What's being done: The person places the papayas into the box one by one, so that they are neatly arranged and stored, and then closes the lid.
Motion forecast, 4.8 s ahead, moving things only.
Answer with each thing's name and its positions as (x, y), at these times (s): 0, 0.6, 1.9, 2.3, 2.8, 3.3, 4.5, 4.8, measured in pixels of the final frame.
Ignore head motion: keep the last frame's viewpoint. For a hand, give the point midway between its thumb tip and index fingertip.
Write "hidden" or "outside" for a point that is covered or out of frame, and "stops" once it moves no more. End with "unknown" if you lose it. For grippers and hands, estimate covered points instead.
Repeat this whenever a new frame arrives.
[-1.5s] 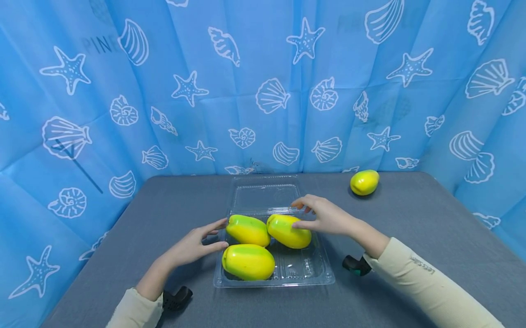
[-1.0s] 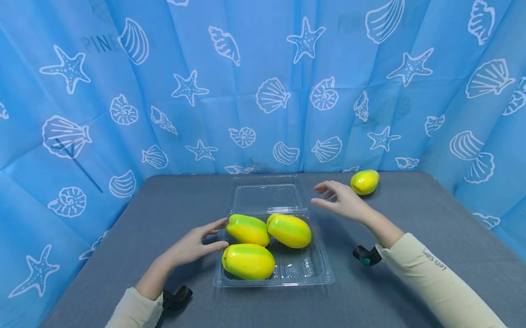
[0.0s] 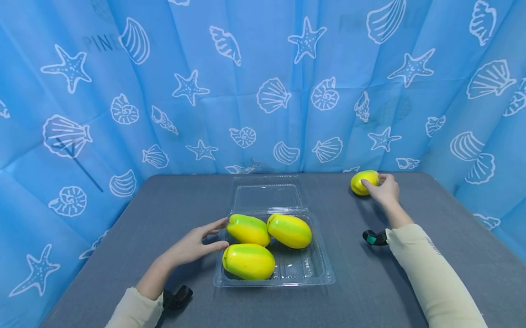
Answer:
yellow-green papaya: (364, 182) (364, 181) (363, 179) (357, 179) (348, 179) (343, 179) (323, 186) (318, 192)
right hand: (378, 178) (376, 178) (375, 174) (368, 173) (359, 173) (355, 175) (334, 187) (329, 193)

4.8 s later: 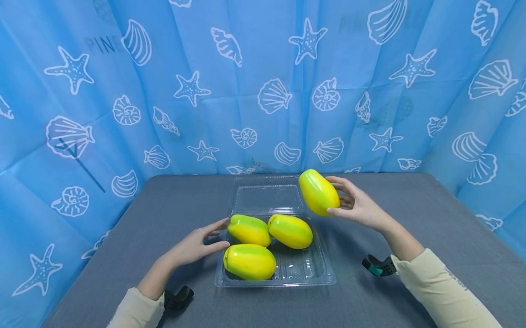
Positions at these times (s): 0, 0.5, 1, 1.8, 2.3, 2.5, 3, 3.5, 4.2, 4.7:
yellow-green papaya: (319, 192) (311, 203) (306, 214) (299, 229) (299, 238) (298, 242) (297, 248) (295, 253) stops
right hand: (330, 194) (325, 204) (322, 214) (316, 228) (315, 236) (314, 239) (312, 245) (312, 249) stops

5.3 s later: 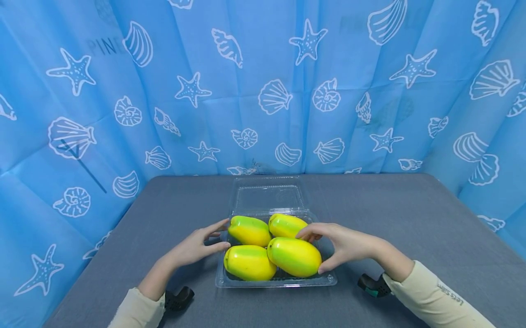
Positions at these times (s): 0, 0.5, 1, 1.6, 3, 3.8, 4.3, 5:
clear plastic clamshell box: (274, 237) (274, 237) (274, 237) (274, 237) (273, 232) (273, 224) stops
right hand: (311, 253) (310, 254) (314, 225) (318, 201) (316, 192) (317, 188) (318, 183) (324, 182)

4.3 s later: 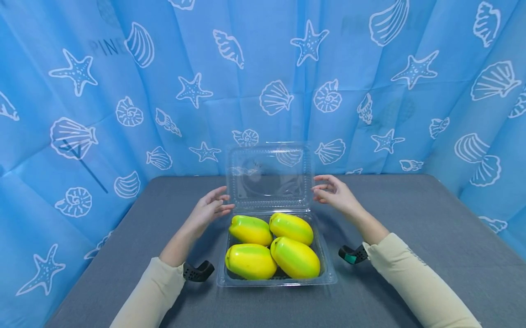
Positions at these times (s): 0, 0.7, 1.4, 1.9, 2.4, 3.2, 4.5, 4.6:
clear plastic clamshell box: (274, 222) (274, 224) (274, 230) (275, 235) (275, 240) (276, 244) stops
left hand: (229, 194) (230, 191) (229, 197) (227, 200) (226, 207) (225, 223) (226, 258) (227, 259)
right hand: (319, 184) (325, 183) (324, 192) (325, 198) (329, 205) (335, 227) (337, 271) (337, 273)

